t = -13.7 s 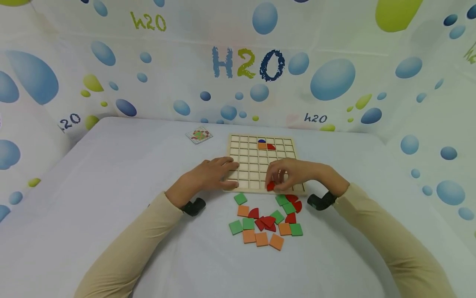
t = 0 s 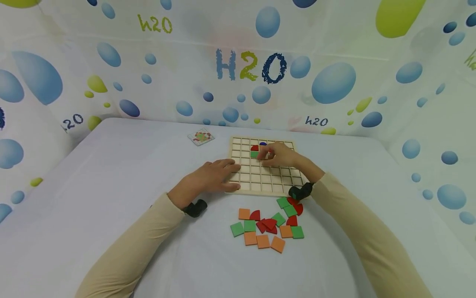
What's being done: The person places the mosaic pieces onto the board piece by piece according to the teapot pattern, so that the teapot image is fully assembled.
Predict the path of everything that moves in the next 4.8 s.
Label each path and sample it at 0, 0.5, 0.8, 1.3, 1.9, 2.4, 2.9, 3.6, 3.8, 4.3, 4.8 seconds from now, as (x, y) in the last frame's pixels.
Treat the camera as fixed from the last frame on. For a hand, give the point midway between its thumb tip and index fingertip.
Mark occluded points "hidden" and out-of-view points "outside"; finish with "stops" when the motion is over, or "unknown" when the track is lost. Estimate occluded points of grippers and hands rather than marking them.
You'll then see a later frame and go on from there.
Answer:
green square tile: (283, 202) (283, 202) (283, 202) (283, 202) (283, 202) (280, 202) (277, 203) (276, 203) (275, 200) (273, 189) (273, 179)
right hand: (254, 162) (258, 168) (262, 171) (265, 182) (277, 198) (276, 201) (271, 206) (270, 205) (270, 202) (267, 190) (267, 180)

